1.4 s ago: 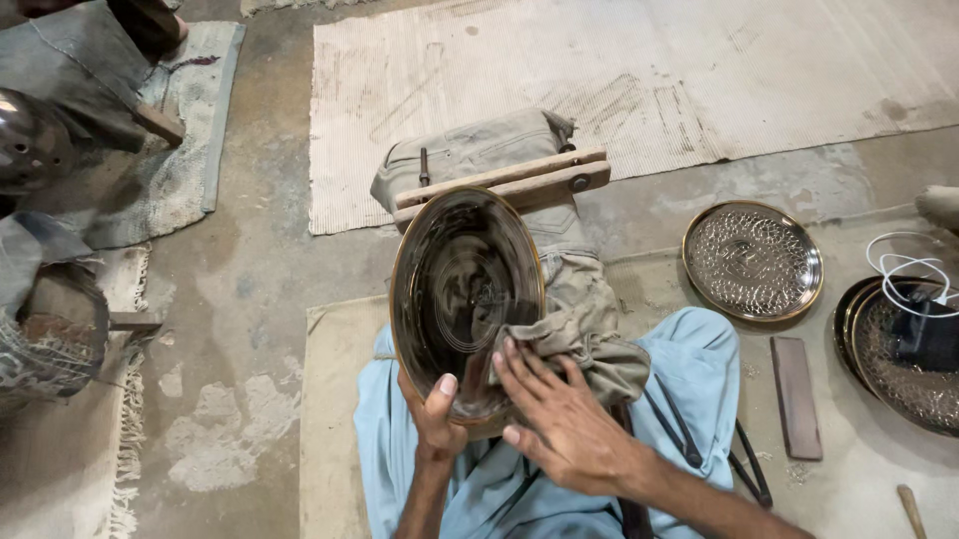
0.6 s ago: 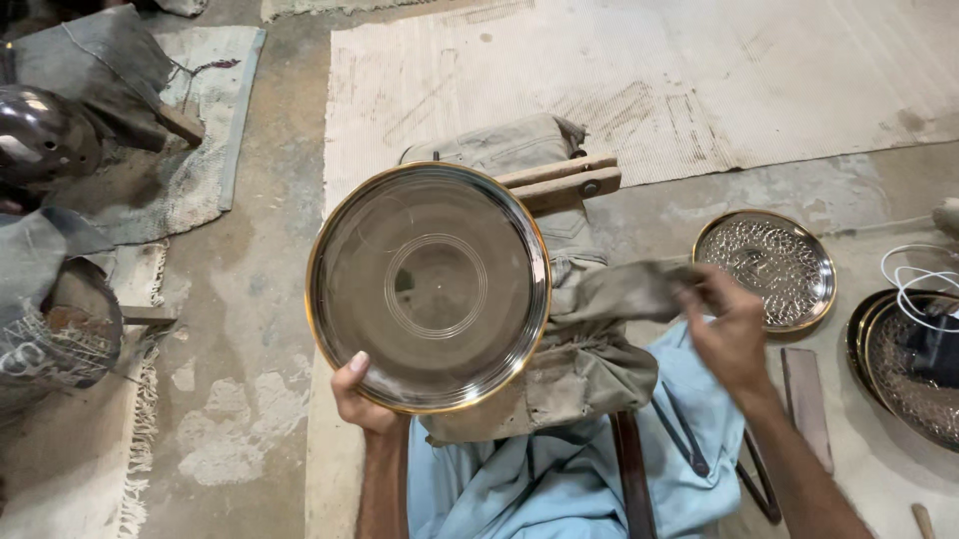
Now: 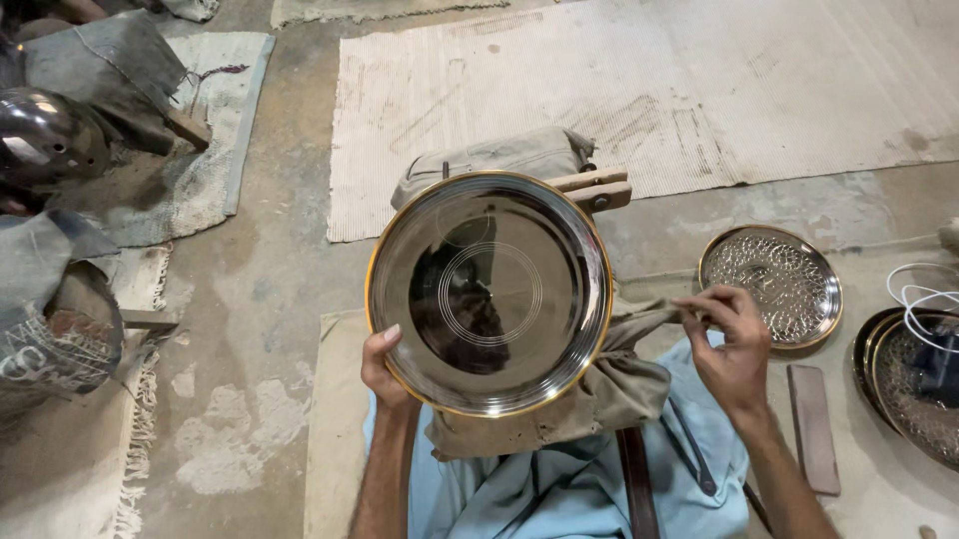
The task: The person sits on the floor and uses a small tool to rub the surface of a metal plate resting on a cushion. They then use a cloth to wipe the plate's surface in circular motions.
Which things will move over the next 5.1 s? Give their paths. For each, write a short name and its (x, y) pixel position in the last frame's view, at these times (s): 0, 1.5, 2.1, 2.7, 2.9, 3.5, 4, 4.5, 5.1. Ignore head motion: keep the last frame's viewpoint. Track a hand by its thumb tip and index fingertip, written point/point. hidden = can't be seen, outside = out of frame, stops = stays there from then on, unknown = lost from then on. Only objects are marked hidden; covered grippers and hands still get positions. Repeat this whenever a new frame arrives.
shiny gold-rimmed metal plate: (489, 293) (520, 275) (517, 277) (530, 284) (536, 278) (442, 283) (492, 296) (479, 301) (496, 276)
dark metal divider compass: (692, 449) (692, 438) (816, 370) (701, 272) (648, 177) (552, 193) (657, 228) (617, 220) (655, 331)
wooden clamp with bolts: (577, 190) (577, 190) (577, 190) (577, 190) (577, 190) (544, 219) (602, 245) (587, 239) (621, 230)
worn khaki cloth: (611, 367) (570, 402) stops
left hand: (386, 331)/(416, 305) (451, 306)/(427, 273) (445, 312)/(423, 267) (465, 269)/(445, 233) (461, 263)/(449, 234) (344, 270)/(339, 247) (402, 270)/(399, 246) (386, 273)/(385, 249) (408, 245)/(405, 220)
right hand: (679, 313)/(678, 294) (688, 458)/(712, 436) (823, 374)/(813, 354) (702, 279)/(688, 271) (622, 211)/(647, 185) (563, 238)/(569, 198) (636, 260)/(658, 247) (613, 240)/(636, 218) (625, 348)/(625, 326)

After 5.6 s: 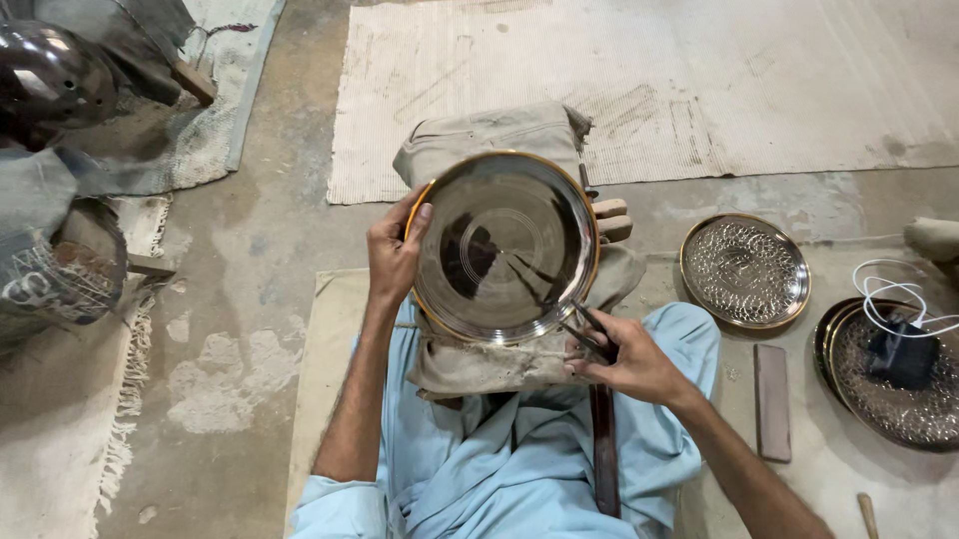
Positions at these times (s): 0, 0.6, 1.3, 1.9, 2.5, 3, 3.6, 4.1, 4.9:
dark metal divider compass: (593, 335) (630, 323) (613, 299) (554, 285) (546, 286) (544, 286) (514, 285) (521, 290) (509, 284)
left hand: (428, 207)/(426, 185) (437, 227)/(426, 201) (491, 347)/(496, 329) (521, 298)/(533, 282) (521, 296)/(531, 279) (520, 297)/(531, 280) (494, 286)/(501, 268) (511, 304)/(520, 284) (500, 286)/(513, 264)
right hand: (571, 368)/(572, 340) (624, 340)/(630, 320) (613, 307)/(596, 281) (563, 303)/(543, 284) (563, 299)/(539, 282) (559, 299)/(536, 282) (549, 313)/(524, 292) (550, 318)/(530, 298) (519, 305)/(518, 292)

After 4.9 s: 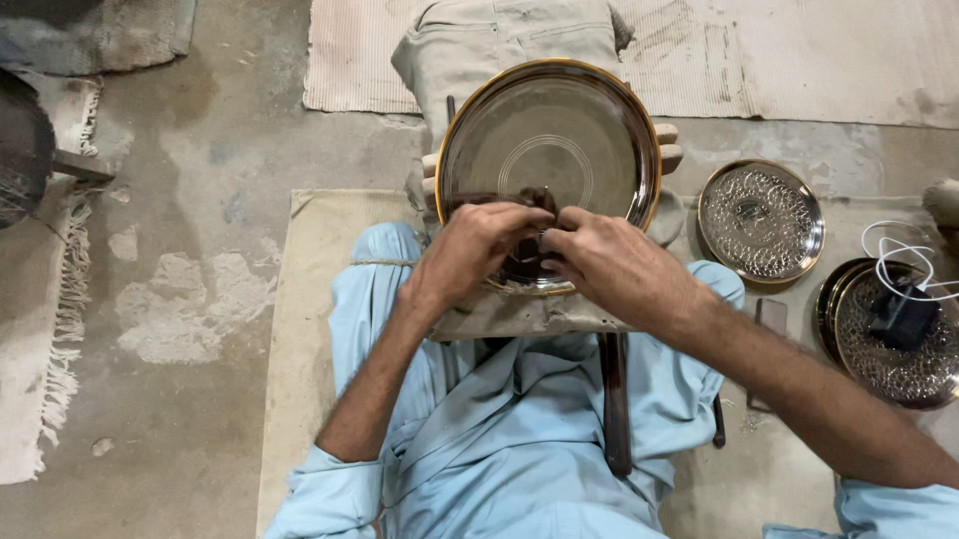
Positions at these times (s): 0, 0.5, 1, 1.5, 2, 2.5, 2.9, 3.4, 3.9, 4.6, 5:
dark metal divider compass: (539, 237) (534, 240) (531, 240) (540, 243) (530, 247) (529, 250) (529, 250) (534, 236) (516, 236) (529, 260) (535, 270)
left hand: (526, 237)/(546, 212) (470, 205)/(477, 184) (509, 230)/(518, 210) (524, 254)/(538, 231) (521, 255)/(535, 247) (515, 263)/(515, 257) (517, 260)/(524, 253) (519, 251)/(541, 227) (513, 254)/(526, 242) (458, 196)/(453, 163) (459, 200)/(456, 168)
right hand: (552, 262)/(550, 247) (543, 266)/(558, 256) (546, 266)/(560, 254) (551, 264)/(556, 251) (563, 263)/(540, 248) (551, 285)/(537, 270) (553, 287)/(534, 270) (563, 233)/(547, 217) (476, 247)/(457, 175) (568, 296)/(564, 278) (557, 297)/(552, 265)

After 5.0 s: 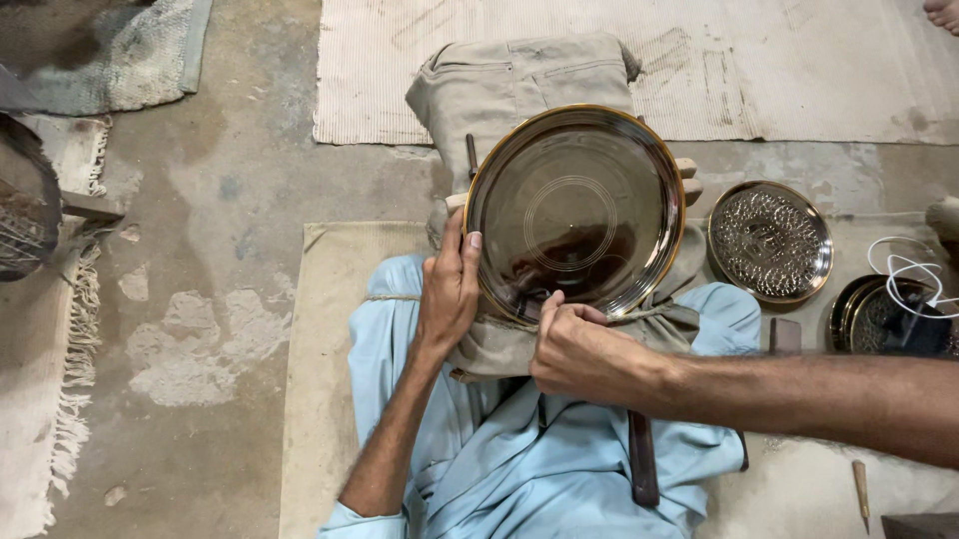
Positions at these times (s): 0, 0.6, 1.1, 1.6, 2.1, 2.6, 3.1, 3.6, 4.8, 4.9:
dark metal divider compass: (550, 304) (548, 257) (541, 280) (557, 294) (552, 250) (575, 270) (720, 171) (660, 215) (601, 288) (600, 288)
left hand: (472, 236)/(467, 204) (476, 238)/(470, 205) (474, 234)/(472, 199) (477, 235)/(468, 198) (472, 241)/(465, 206) (472, 239)/(467, 210) (489, 266)/(480, 266) (491, 287)/(485, 280) (573, 304)/(582, 282) (573, 305)/(581, 282)
right hand: (574, 330)/(567, 298) (569, 283)/(568, 281) (569, 306)/(564, 289) (573, 330)/(576, 325) (568, 282)/(570, 274) (595, 294)/(584, 253) (674, 205)/(705, 178) (669, 244)/(651, 210) (630, 295)/(592, 279) (628, 297)/(591, 280)

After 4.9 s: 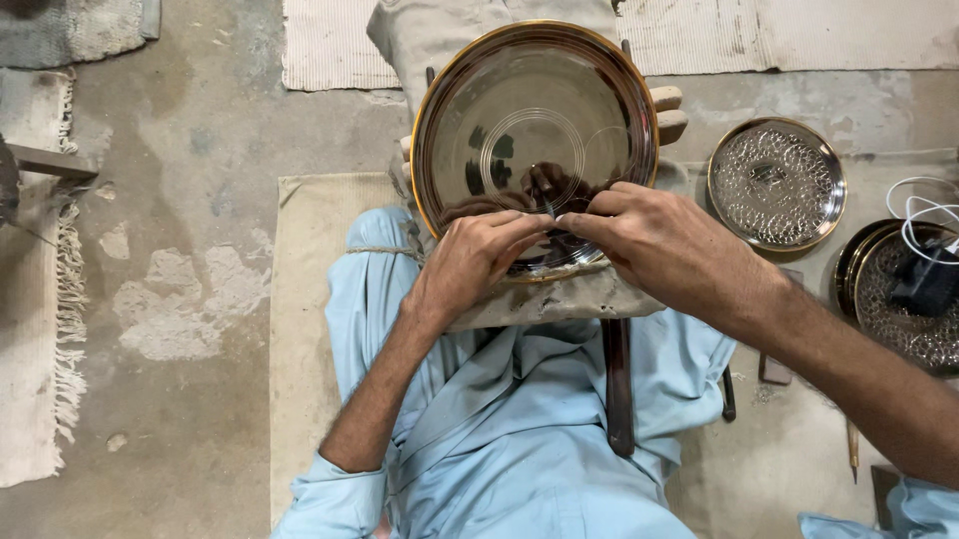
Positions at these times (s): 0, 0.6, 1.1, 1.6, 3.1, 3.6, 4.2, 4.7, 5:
dark metal divider compass: (566, 225) (565, 226) (549, 231) (536, 234) (533, 216) (523, 224) (524, 223) (519, 223) (516, 225)
left hand: (538, 244)/(548, 218) (536, 244)/(550, 218) (496, 220)/(507, 199) (506, 238)/(522, 216) (526, 225)/(537, 201) (474, 207)/(476, 181) (510, 239)/(516, 211) (496, 247)/(499, 236) (494, 242)/(506, 234)
right hand: (594, 235)/(555, 216) (589, 234)/(556, 219) (589, 260)/(559, 237) (582, 260)/(558, 240) (557, 248)/(540, 230) (558, 250)/(553, 238) (560, 245)/(550, 229) (548, 251)/(533, 241) (527, 260)/(523, 243)

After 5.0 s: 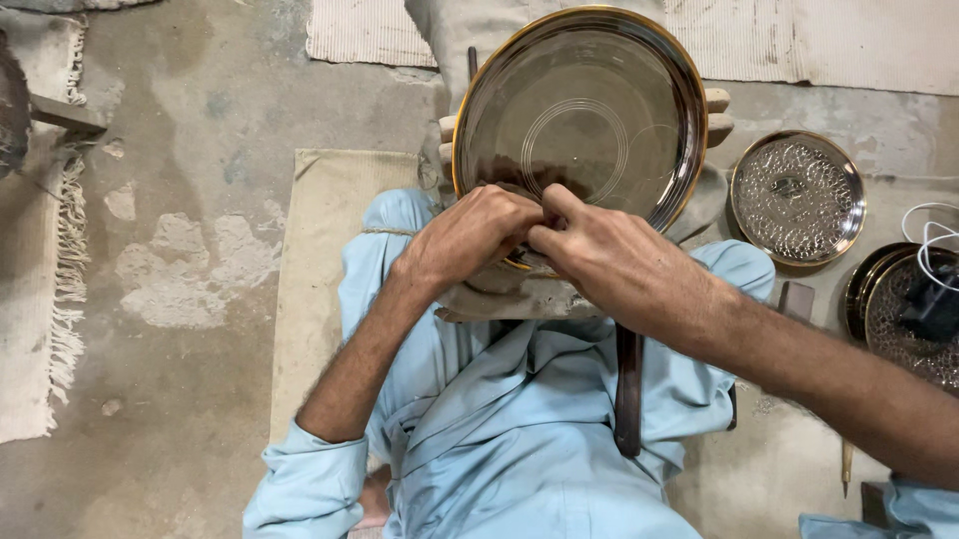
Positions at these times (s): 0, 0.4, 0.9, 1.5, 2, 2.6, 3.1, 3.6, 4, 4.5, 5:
dark metal divider compass: (545, 222) (542, 225) (515, 226) (511, 224) (498, 233) (524, 236) (532, 244) (517, 206) (557, 209) (564, 222) (563, 233)
left hand: (519, 237)/(532, 230) (524, 237)/(543, 228) (506, 247)/(506, 240) (519, 248)/(511, 242) (516, 257)/(519, 246) (445, 179)/(439, 138) (467, 181)/(465, 140) (466, 179)/(463, 139) (467, 179)/(464, 142) (468, 178)/(470, 135) (469, 183)/(464, 145)
right hand: (556, 256)/(553, 239) (561, 263)/(547, 247) (558, 226)/(524, 206) (547, 234)/(521, 202) (441, 271)/(428, 187) (565, 281)/(565, 262) (552, 281)/(567, 270) (555, 232)/(555, 223) (573, 235)/(578, 216) (598, 251)/(583, 212) (573, 237)/(592, 245)

